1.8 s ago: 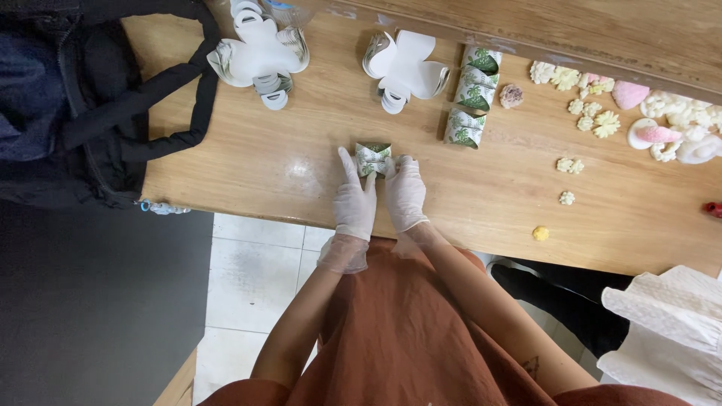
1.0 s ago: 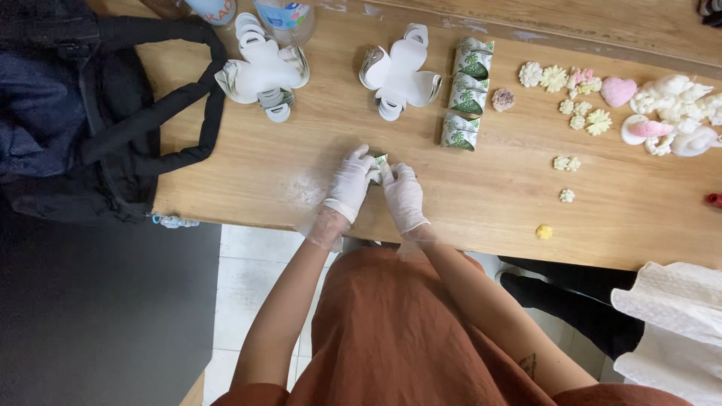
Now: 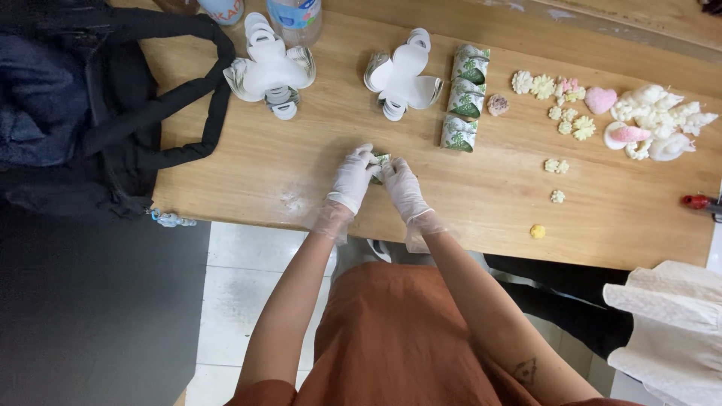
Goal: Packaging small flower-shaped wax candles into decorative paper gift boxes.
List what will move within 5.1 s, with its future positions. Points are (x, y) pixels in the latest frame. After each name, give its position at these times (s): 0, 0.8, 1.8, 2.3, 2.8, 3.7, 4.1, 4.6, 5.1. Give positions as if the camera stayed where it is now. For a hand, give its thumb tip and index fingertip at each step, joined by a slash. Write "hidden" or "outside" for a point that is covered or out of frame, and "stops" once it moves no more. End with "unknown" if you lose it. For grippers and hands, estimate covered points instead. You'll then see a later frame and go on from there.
green leaf-patterned gift box: (380, 169) (445, 177) (443, 167) stops
translucent white disposable glove: hidden hidden hidden hidden hidden hidden (361, 153) (364, 151) (343, 173)
left hand: (377, 167)/(372, 159) (438, 175)/(435, 172) (430, 127)/(436, 117) (317, 132)/(330, 131) (296, 136)/(308, 134) (365, 197)/(347, 177) (358, 193)/(354, 190) (388, 212)/(352, 178) (327, 173)/(330, 175)
right hand: (382, 162)/(383, 167) (444, 180)/(451, 151) (458, 147)/(483, 98) (334, 184)/(320, 143) (327, 150)/(318, 118) (373, 80)/(340, 68) (357, 103)/(333, 96) (352, 118)/(336, 112) (315, 174)/(311, 151)

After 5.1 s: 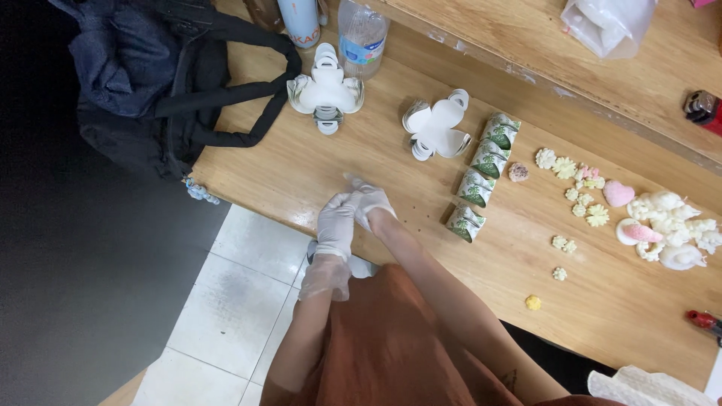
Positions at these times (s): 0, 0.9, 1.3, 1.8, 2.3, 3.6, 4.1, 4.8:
translucent white disposable glove: (371, 200) (379, 199) (365, 195) (361, 191) (347, 194) (359, 204) (348, 172) (349, 166)
left hand: (357, 196)/(358, 199) (386, 194)/(366, 201) (350, 179)/(351, 187) (345, 170)/(340, 179) (314, 151)/(316, 164) (316, 153)/(321, 164) (300, 138)/(308, 128) (336, 166)/(344, 173)
right hand: (344, 195)/(345, 175) (346, 192)/(338, 193) (338, 194)/(336, 195) (336, 193)/(337, 191) (356, 202)/(341, 192) (389, 213)/(368, 208) (410, 177)/(366, 185) (399, 174)/(356, 180)

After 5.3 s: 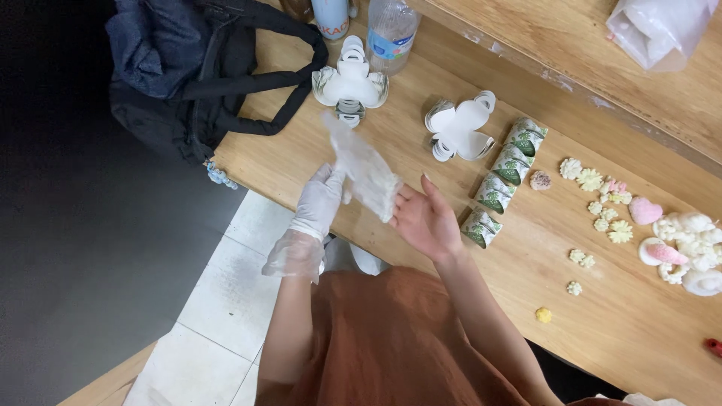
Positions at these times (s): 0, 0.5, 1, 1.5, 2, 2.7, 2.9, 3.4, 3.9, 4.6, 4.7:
translucent white disposable glove: (365, 169) (366, 160) (375, 160) (345, 153) (352, 152) stops
translucent white disposable glove: hidden hidden hidden hidden hidden (371, 194) (406, 223) (406, 242) (400, 232) (397, 233) (393, 234)
left hand: (344, 167)/(352, 171) (367, 175)/(375, 173) (353, 172)/(361, 174) (331, 168)/(336, 178) (300, 171)/(346, 157) (372, 161)/(379, 153) (423, 204)/(424, 185) (428, 229)/(436, 220) (395, 222)/(420, 214) (367, 229)/(398, 228) (358, 225)/(395, 222)
right hand: (424, 175)/(377, 180) (429, 168)/(381, 170) (440, 181)/(397, 180) (439, 206)/(414, 200) (418, 223)/(412, 213) (387, 215)/(394, 214) (425, 214)/(428, 216) (432, 218)/(432, 223) (444, 193)/(445, 198) stops

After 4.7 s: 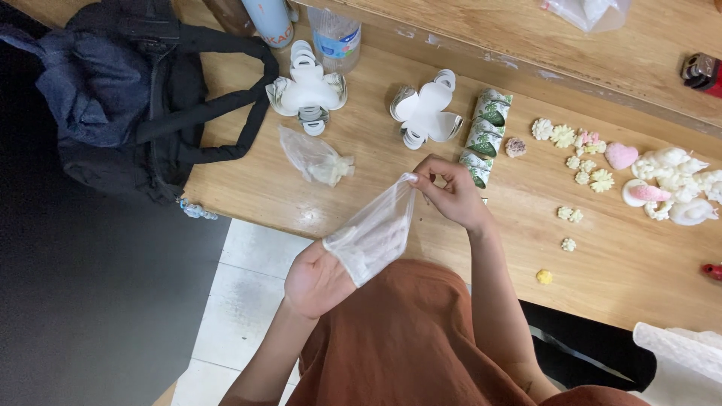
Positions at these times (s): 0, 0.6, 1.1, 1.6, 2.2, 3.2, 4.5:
translucent white disposable glove: (373, 232) (378, 224) (387, 222) (370, 194) (372, 175) (386, 195) (293, 198)
left hand: (333, 235)/(371, 223) (349, 222)/(384, 212) (349, 225)/(378, 220) (327, 209)/(356, 197) (326, 202)/(353, 190) (348, 208)/(372, 201) (305, 208)/(298, 198)
right hand: (412, 179)/(414, 184) (394, 202)/(389, 203) (405, 192)/(401, 194) (392, 200)/(387, 205) (383, 210)/(381, 216) (382, 199)/(383, 189) (364, 210)/(367, 180)

